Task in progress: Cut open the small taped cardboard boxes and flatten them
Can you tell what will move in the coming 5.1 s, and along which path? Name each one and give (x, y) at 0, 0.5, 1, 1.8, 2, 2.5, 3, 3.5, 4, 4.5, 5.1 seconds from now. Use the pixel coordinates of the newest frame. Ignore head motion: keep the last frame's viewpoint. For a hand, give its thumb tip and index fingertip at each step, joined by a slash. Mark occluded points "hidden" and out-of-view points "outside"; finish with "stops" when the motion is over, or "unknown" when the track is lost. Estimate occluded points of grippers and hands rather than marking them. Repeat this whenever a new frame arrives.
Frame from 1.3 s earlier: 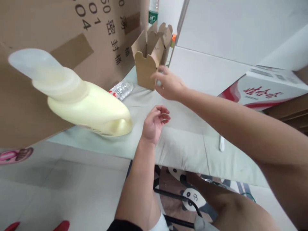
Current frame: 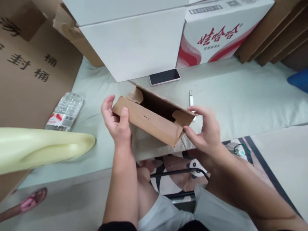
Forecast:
small brown cardboard box: (154, 116) (159, 132) (153, 107) (163, 106) (166, 108) (167, 107) (168, 107) (167, 107) (168, 107) (157, 104) (156, 94)
white utility knife: (192, 101) (192, 101) (192, 101) (193, 105) (190, 106) (252, 107) (213, 136) (222, 135) (232, 141) (242, 113) (196, 97)
left hand: (126, 109)/(111, 97) (135, 114)/(140, 106) (130, 110)/(141, 118) (155, 122)/(161, 109) (156, 122)/(163, 110) (157, 122)/(164, 110) (157, 123)/(163, 110) (156, 121)/(163, 110) (158, 120)/(163, 108) (145, 114)/(145, 104) (144, 122)/(137, 100)
right hand: (184, 126)/(188, 109) (204, 127)/(188, 121) (199, 147)/(176, 126) (193, 111)/(191, 106) (188, 116)/(190, 105) (234, 121)/(235, 103) (208, 134)/(202, 140) (208, 130)/(206, 137) (218, 137)/(213, 144) (229, 120)/(227, 114) (181, 126)/(176, 112)

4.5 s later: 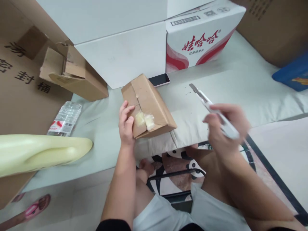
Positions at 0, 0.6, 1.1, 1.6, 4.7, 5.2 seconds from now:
small brown cardboard box: (148, 107) (147, 98) (145, 94) (156, 102) (140, 112) (298, 70)
white utility knife: (215, 112) (176, 102) stops
left hand: (133, 117)/(134, 108) (131, 125)/(126, 105) (121, 116)/(122, 120) (131, 115)/(133, 112) (109, 116)/(113, 111) (121, 121)/(117, 120)
right hand: (204, 118)/(203, 113) (171, 127)/(166, 114) (169, 124)/(174, 102) (168, 124)/(173, 101) (178, 116)/(173, 113) (290, 114)/(298, 126)

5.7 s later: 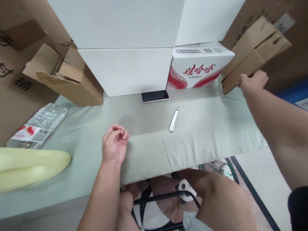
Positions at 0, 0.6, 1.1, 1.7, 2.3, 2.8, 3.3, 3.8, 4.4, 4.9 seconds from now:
small brown cardboard box: (253, 55) (226, 80) stops
small brown cardboard box with torn patch: (66, 78) (66, 78) (67, 84) (121, 145) (150, 134) (155, 135) (137, 108) (154, 113) (152, 126) (152, 127)
left hand: (123, 131)/(118, 131) (97, 141)/(91, 138) (52, 139)/(66, 141) (27, 155)/(45, 137) (106, 140)/(118, 129) (128, 133)/(119, 116) unknown
right hand: (236, 78)/(241, 72) (196, 87)/(192, 84) (56, 93)/(61, 97) (152, 168)/(141, 177) (183, 124)/(183, 120) (194, 143)/(182, 131) (186, 147)/(164, 136) (178, 154)/(169, 133) (181, 149)/(171, 142) (173, 129)/(173, 126)

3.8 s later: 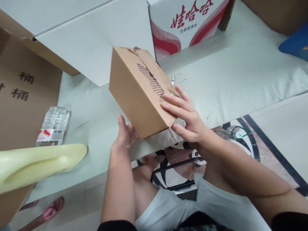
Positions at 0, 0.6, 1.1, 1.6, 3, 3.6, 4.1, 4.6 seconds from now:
small brown cardboard box with torn patch: (142, 91) (142, 105) (144, 106) (148, 105) (149, 105) (147, 105) (146, 102) (137, 95)
white utility knife: (173, 81) (173, 81) (167, 93) (225, 96) (194, 145) (182, 98) stops
left hand: (123, 112)/(145, 118) (130, 119)/(131, 105) (132, 120)/(135, 107) (135, 119)/(138, 106) (136, 118)/(140, 106) (132, 117)/(135, 105) (154, 133)/(139, 109) unknown
right hand: (168, 126)/(157, 108) (173, 121)/(160, 117) (170, 105)/(171, 102) (202, 105)/(200, 95) (179, 135)/(180, 140) (185, 108)/(178, 96) (175, 115)/(166, 105) (170, 123)/(166, 117)

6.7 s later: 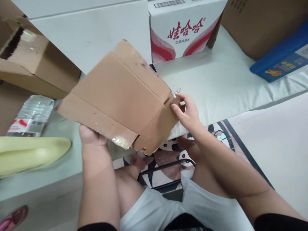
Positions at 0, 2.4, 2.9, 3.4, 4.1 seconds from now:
small brown cardboard box with clear tape: (38, 64) outside (90, 104) (94, 112) (129, 98)
right hand: (172, 104)/(175, 96) (26, 86)/(18, 90) (108, 111)/(119, 116) (160, 133)/(150, 136) (160, 113)/(169, 91)

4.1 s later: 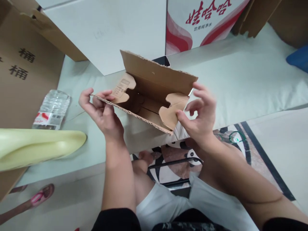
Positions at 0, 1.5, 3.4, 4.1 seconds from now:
small brown cardboard box with clear tape: (147, 95) (151, 86) (155, 99) (155, 98)
white utility knife: (189, 95) (189, 95) hidden (201, 129)
left hand: (111, 104)/(90, 93) (144, 105)/(147, 111) (140, 111)/(146, 98) (141, 111)/(145, 98)
right hand: (176, 112)/(189, 86) (191, 120)/(178, 89) unknown

